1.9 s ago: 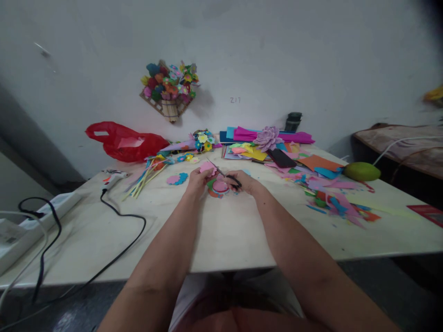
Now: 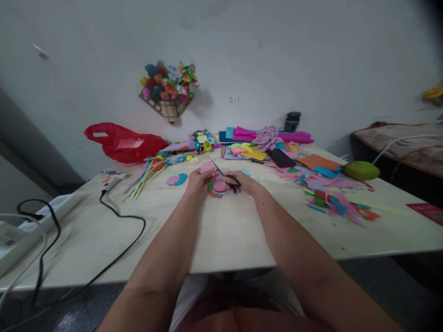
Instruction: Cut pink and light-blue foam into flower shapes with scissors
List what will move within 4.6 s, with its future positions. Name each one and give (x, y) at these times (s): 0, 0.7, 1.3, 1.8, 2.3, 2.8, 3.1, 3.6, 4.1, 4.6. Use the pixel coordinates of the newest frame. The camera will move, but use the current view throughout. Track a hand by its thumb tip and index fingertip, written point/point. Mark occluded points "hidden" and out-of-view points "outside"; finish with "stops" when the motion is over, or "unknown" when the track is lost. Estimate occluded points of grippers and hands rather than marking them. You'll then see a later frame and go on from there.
black-handled scissors: (225, 176) (224, 176) (224, 176) (225, 176) (225, 176) (225, 175) (229, 171) stops
pink foam flower: (206, 168) (206, 168) (206, 168) (206, 168) (205, 167) (206, 167) (208, 169) (217, 172) (217, 181) (214, 190)
left hand: (215, 169)/(211, 168) (214, 168)/(210, 166) (213, 168)/(210, 167) (214, 168)/(209, 168) (213, 166)/(209, 170) (210, 165)/(204, 169) (215, 168)/(209, 171) (222, 171)/(216, 173) stops
right hand: (220, 178)/(225, 184) (219, 179)/(225, 184) (220, 179)/(224, 183) (218, 179)/(224, 183) (219, 179)/(225, 183) (219, 178)/(224, 185) (220, 176)/(222, 174) (223, 171)/(227, 166) (224, 178)/(222, 169) (223, 176)/(224, 168)

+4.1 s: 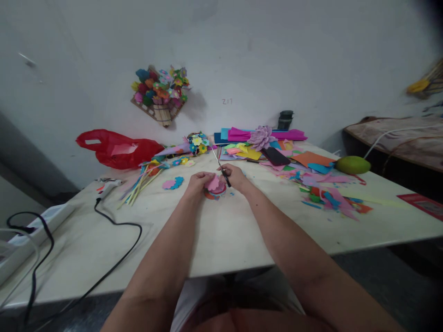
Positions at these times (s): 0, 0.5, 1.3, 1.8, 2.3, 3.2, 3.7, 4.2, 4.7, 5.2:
black-handled scissors: (222, 170) (225, 170) (222, 171) (224, 168) (224, 167) (223, 166) (227, 166) stops
pink foam flower: (213, 183) (211, 192) (212, 182) (214, 178) stops
left hand: (217, 175)/(212, 177) (217, 176)/(212, 178) (209, 168)/(211, 177) (215, 178)/(211, 180) (212, 175)/(211, 177) (211, 177)/(207, 178) stops
right hand: (220, 179)/(218, 170) (219, 178)/(220, 170) (218, 179)/(217, 171) (219, 174)/(219, 166) (220, 173)/(220, 164) (215, 172)/(219, 164) (217, 169)/(222, 164) (220, 166)/(223, 163) (224, 173)/(225, 166) (220, 171)/(223, 165)

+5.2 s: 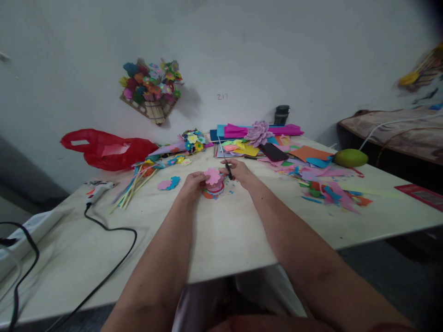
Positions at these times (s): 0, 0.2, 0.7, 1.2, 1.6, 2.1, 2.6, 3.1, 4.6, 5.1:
pink foam flower: (213, 175) (215, 178) (216, 175) (215, 174) (214, 172) (214, 171) (175, 172) hidden (166, 184) (166, 184)
pink foam circle: (215, 186) (215, 186) (215, 186) (215, 186) (215, 186) (215, 186) (215, 186) (215, 186) (221, 173) (220, 168)
left hand: (212, 177)/(206, 179) (214, 179)/(209, 182) (207, 170)/(210, 177) (212, 177)/(209, 176) (203, 165)/(207, 174) (210, 171)/(208, 172) (173, 170)/(177, 172) (170, 174)/(162, 172) (220, 179)/(216, 171) (217, 172)/(213, 165)
right hand: (218, 169)/(221, 163) (216, 172)/(220, 165) (217, 169)/(219, 163) (216, 169)/(220, 162) (217, 167)/(221, 161) (216, 166)/(221, 161) (218, 169)/(223, 164) (218, 170)/(222, 165) (227, 172)/(225, 163) (224, 166)/(226, 159)

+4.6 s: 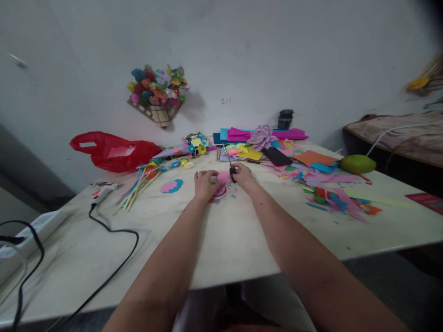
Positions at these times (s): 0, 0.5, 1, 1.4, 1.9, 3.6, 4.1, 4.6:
black-handled scissors: (231, 168) (233, 165) (231, 166) (235, 166) (227, 178) hidden hidden hidden
pink foam circle: (224, 177) (223, 172) (217, 174) (211, 170) (205, 172) (206, 176) (201, 176) (197, 176)
left hand: (223, 183)/(219, 175) (220, 175)/(216, 169) (218, 172)/(213, 176) (212, 168)/(208, 173) (206, 167)/(202, 175) (207, 173)/(202, 178) (201, 173)/(200, 177) (196, 172)/(195, 177)
right hand: (230, 175)/(228, 167) (227, 170)/(229, 163) (227, 171)/(229, 164) (234, 170)/(235, 166) (228, 180)/(229, 176) (215, 189)/(211, 182) (217, 192)/(209, 184) (219, 189)/(209, 185)

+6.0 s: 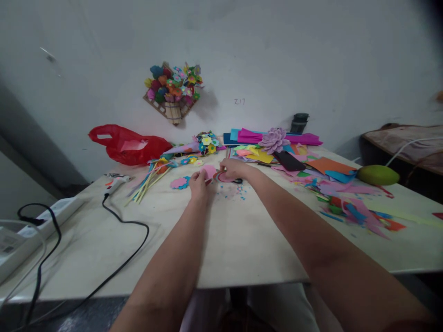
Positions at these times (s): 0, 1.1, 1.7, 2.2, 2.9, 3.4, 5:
pink foam circle: (209, 172) (216, 170) (219, 170) (223, 173) (223, 174) (212, 171) (209, 174)
light-blue foam flower: (252, 177) (252, 177) (252, 177) (251, 175) (255, 164) (243, 165) (230, 170)
left hand: (206, 169)/(204, 176) (215, 166)/(213, 171) (215, 167)/(212, 170) (221, 169)/(219, 173) (222, 169)/(219, 172) (207, 170)/(206, 170) (205, 173)/(202, 173)
right hand: (224, 179)/(221, 176) (238, 185)/(229, 169) (249, 171)/(251, 166) (254, 177)/(254, 173) (255, 167)/(256, 160) (242, 166)/(243, 166) (230, 168)/(235, 171)

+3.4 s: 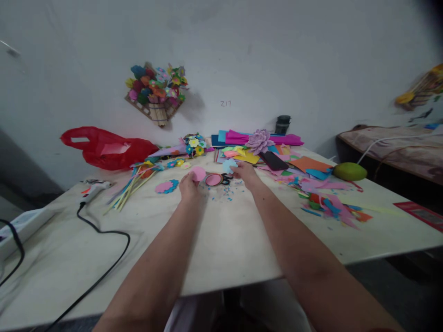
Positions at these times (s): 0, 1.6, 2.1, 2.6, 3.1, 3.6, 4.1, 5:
pink foam circle: (199, 173) (196, 176) (189, 173) (216, 173) (219, 175) stops
light-blue foam flower: (229, 166) (216, 172) (205, 181) (232, 164) (224, 175) (223, 178) stops
left hand: (194, 172)/(192, 173) (191, 176)/(189, 176) (185, 172)/(183, 174) (214, 169)/(215, 170) (219, 172)/(221, 169) (226, 175)/(223, 177) stops
right hand: (229, 167)/(230, 167) (217, 170)/(222, 173) (208, 180)/(209, 181) (234, 163)/(236, 165) (225, 174)/(228, 176) (224, 177)/(226, 178) (225, 172)/(225, 174) (223, 176)/(228, 178)

